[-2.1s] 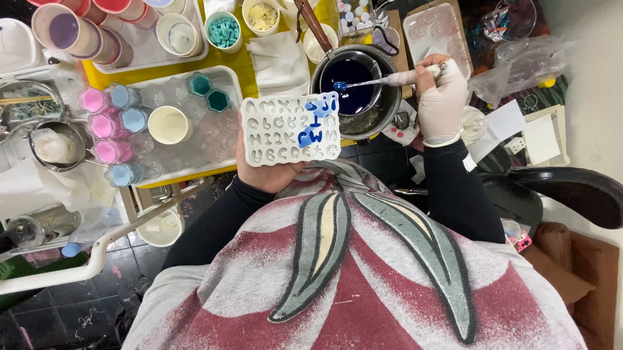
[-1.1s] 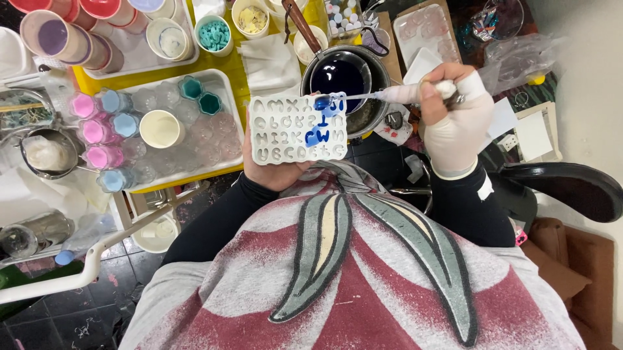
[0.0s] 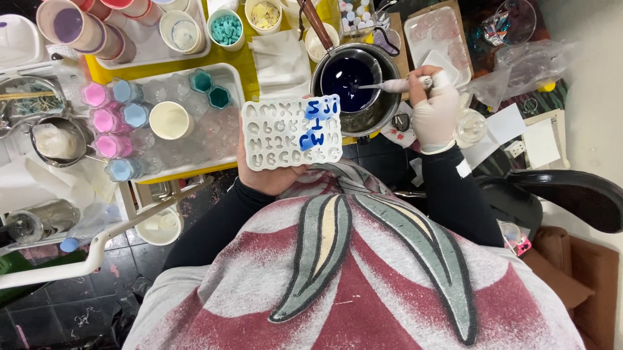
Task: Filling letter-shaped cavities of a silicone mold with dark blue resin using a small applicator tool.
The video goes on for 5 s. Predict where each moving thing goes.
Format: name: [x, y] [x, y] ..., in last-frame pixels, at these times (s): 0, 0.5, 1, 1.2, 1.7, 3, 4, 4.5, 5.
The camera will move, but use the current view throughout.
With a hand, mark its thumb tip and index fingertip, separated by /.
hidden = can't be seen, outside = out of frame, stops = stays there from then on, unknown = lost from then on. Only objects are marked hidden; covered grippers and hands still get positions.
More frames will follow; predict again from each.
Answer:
white silicone alphabet mold: [292, 132] [294, 130] [297, 120] [294, 117] [292, 117] [288, 120] [288, 114] [286, 116] [282, 121]
small metal spoon tool with white wrapped handle: [391, 86] [409, 77] [414, 89] [404, 99] [393, 118] [410, 76] [393, 116] [411, 104] [385, 91]
left hand: [241, 110]/[301, 96] [243, 112]/[298, 97] [247, 102]/[306, 87] [242, 99]/[303, 83] [239, 102]/[298, 83] [238, 107]/[294, 91] [235, 101]/[290, 83] stops
right hand: [413, 75]/[410, 73] [441, 65]/[438, 65] [453, 75]/[453, 75] [436, 89]/[437, 88] [423, 119]/[422, 123] [447, 64]/[443, 66] [426, 122]/[427, 115] [453, 106]/[455, 106] [410, 82]/[406, 80]

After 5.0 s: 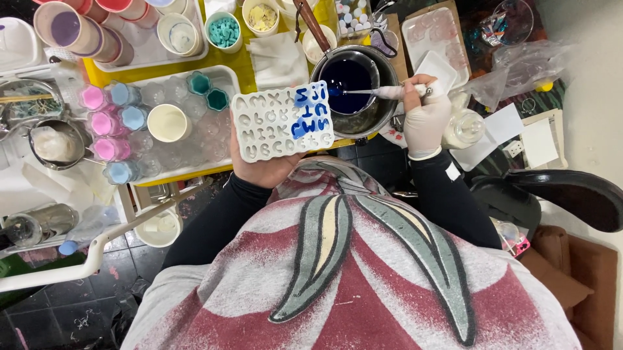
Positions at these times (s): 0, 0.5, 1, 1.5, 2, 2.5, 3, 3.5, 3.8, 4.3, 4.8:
white silicone alphabet mold: [282, 122] [284, 113] [293, 108] [292, 109] [288, 114] [288, 114] [292, 101] [289, 103] [286, 104] [287, 111] [285, 110]
small metal spoon tool with white wrapped handle: [386, 92] [415, 81] [402, 104] [401, 125] [391, 90] [405, 82] [403, 105] [400, 119] [400, 131] [403, 92] [402, 87]
left hand: [231, 106]/[288, 88] [234, 100]/[289, 81] [242, 93]/[296, 74] [240, 94]/[296, 77] [236, 101]/[293, 83] [237, 100]/[294, 83] [239, 90]/[296, 70] [236, 91]/[290, 72] [232, 94]/[286, 74] [235, 99]/[289, 80] [233, 99]/[289, 80]
right hand: [410, 83]/[406, 81] [452, 69]/[450, 70] [435, 97]/[435, 99] [431, 129]/[432, 129] [412, 87]/[412, 85] [438, 73]/[435, 74] [443, 96]/[440, 95] [435, 118]/[436, 121] [433, 132]/[431, 134] [424, 91]/[426, 89] [432, 77]/[431, 77]

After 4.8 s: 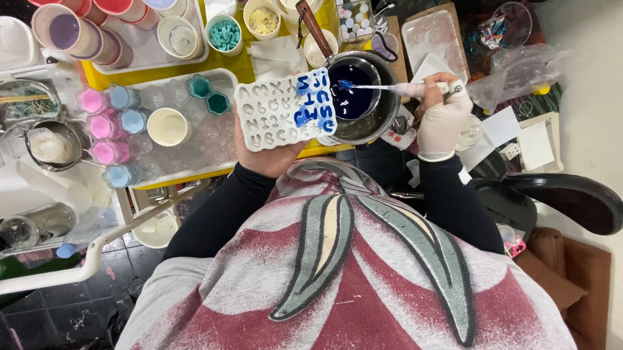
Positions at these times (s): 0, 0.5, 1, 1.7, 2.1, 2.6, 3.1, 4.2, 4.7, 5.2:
small metal spoon tool with white wrapped handle: [402, 88] [413, 97] [408, 113] [416, 113] [405, 94] [383, 109] [376, 120] [377, 122] [386, 126] [386, 131]
left hand: [233, 99]/[289, 81] [243, 89]/[297, 71] [242, 89]/[298, 72] [240, 92]/[296, 73] [239, 93]/[295, 74] [242, 95]/[295, 78] stops
right hand: [432, 79]/[430, 80] [451, 87]/[447, 91] [440, 104]/[441, 104] [450, 121]/[449, 118] [428, 98]/[431, 95] [413, 118]/[418, 112] [410, 121]/[406, 117] [410, 127]/[409, 128] [424, 131]/[423, 128] [420, 134]/[419, 134]

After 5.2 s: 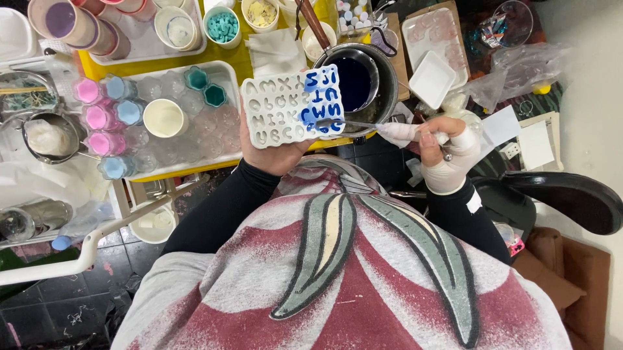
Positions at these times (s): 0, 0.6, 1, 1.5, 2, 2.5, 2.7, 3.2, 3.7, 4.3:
small metal spoon tool with white wrapped handle: [389, 129] [389, 132] [374, 128] [381, 127] [386, 131] [389, 134] [383, 141] [370, 158] [386, 146] [372, 164]
right hand: [425, 133]/[423, 133] [423, 141]/[422, 140] [408, 134]/[406, 133] [418, 134]/[415, 133] [422, 134]/[420, 134] [425, 138]/[426, 140] [404, 155]/[411, 154] [384, 183]/[377, 175] [401, 166]/[409, 163] [397, 191]/[380, 187]

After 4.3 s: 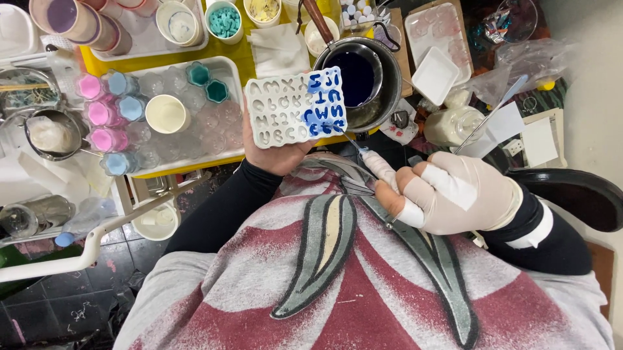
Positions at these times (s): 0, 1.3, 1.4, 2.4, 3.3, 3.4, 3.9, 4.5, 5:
white silicone alphabet mold: [295, 107] [289, 106] [289, 106] [283, 111] [288, 108] [292, 107] [305, 103] [300, 107] [298, 109]
small metal spoon tool with white wrapped handle: [373, 160] [382, 149] [379, 148] [403, 82] [424, 84] [430, 84] [397, 105] [385, 105] [378, 123]
left hand: [244, 90]/[302, 72] [237, 93]/[291, 74] [237, 94]/[292, 73] [232, 98]/[289, 79] [235, 94]/[293, 75] [240, 93]/[298, 74] [254, 88]/[311, 72] [250, 91]/[304, 74] [246, 89]/[305, 71]
right hand: [398, 188]/[381, 184] [416, 173]/[394, 165] [412, 174]/[393, 164] [421, 84]/[423, 82] [460, 78]/[458, 79] [471, 77]/[469, 78] [434, 98]/[429, 97] [416, 104]/[415, 104] [397, 129]/[405, 137]

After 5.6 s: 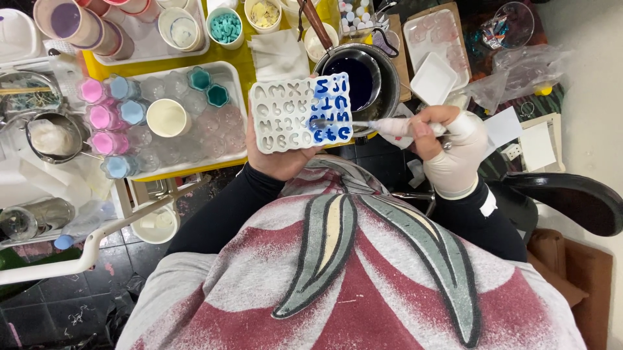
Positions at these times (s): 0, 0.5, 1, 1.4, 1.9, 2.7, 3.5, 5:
white silicone alphabet mold: [301, 113] [301, 113] [298, 112] [297, 112] [297, 112] [291, 109] [289, 108] [313, 106]
small metal spoon tool with white wrapped handle: [385, 125] [383, 121] [376, 128] [376, 127] [378, 129] [425, 91] [392, 97] [399, 102]
left hand: [250, 96]/[307, 81] [251, 94]/[307, 78] [248, 94]/[304, 78] [247, 96]/[303, 79] [246, 95]/[302, 77] [239, 94]/[296, 77] [237, 96]/[292, 78] [264, 90]/[318, 77]
right hand: [418, 125]/[415, 125] [416, 120]/[413, 123] [409, 125]/[407, 128] [408, 128]/[409, 130] [410, 121]/[411, 122] [462, 89]/[458, 94] [413, 101]/[414, 101] [436, 94]/[432, 94]

